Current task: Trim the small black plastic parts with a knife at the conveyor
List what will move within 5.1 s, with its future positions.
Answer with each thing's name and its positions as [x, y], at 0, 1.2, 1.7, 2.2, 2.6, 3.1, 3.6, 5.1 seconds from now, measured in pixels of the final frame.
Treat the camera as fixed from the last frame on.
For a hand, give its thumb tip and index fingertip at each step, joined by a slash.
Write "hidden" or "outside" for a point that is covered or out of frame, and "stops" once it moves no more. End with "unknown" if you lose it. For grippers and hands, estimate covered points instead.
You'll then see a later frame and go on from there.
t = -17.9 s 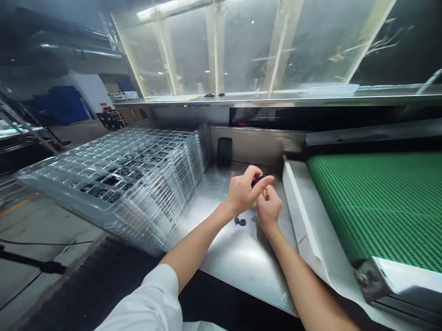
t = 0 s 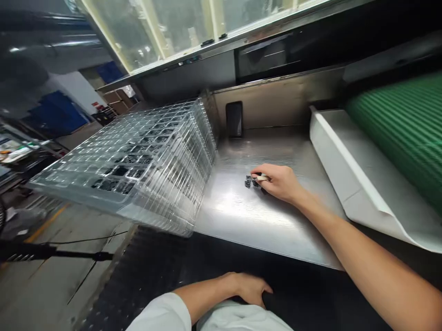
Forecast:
small knife with pale handle: [260, 177] [282, 168] [274, 169] [273, 171] [282, 163] [281, 162] [284, 158] [276, 164]
handful of small black plastic parts: hidden [270, 158] [265, 162] [260, 161] [261, 166] [258, 174] [259, 174] [261, 157]
left hand: [270, 320]/[266, 307] [265, 151]/[264, 158] [262, 158]/[261, 160] [257, 160]/[259, 159] [262, 161]/[263, 161] [266, 159]/[263, 165] [271, 161]/[269, 166] [262, 155]/[263, 153]
right hand: [259, 176]/[252, 176] [271, 159]/[271, 147] [263, 162]/[262, 155] [262, 162]/[258, 157] [270, 156]/[267, 156] [266, 159]/[265, 162] [267, 157]/[264, 159] [266, 160]/[272, 170]

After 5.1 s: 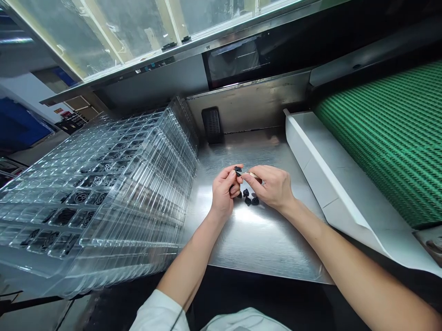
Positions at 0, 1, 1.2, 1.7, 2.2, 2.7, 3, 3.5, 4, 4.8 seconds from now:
handful of small black plastic parts: [238, 172] [242, 172] [243, 176] hidden hidden hidden [228, 174] [226, 183] [226, 181] [227, 177]
left hand: [239, 171]/[241, 166] [243, 173]/[246, 168] [245, 173]/[249, 170] [243, 171]/[243, 174] [245, 171]/[242, 178] [239, 170]/[239, 174] [236, 169]/[236, 174] [226, 166]/[227, 172] [227, 164]/[224, 169] [220, 166]/[221, 169]
right hand: [244, 174]/[252, 182] [245, 172]/[248, 180] [247, 171]/[250, 183] [248, 174]/[249, 182] [251, 177]/[242, 175] [253, 171]/[246, 170] [252, 172]/[246, 170] [249, 176]/[244, 173] [254, 172]/[246, 169] [237, 180]/[236, 176]

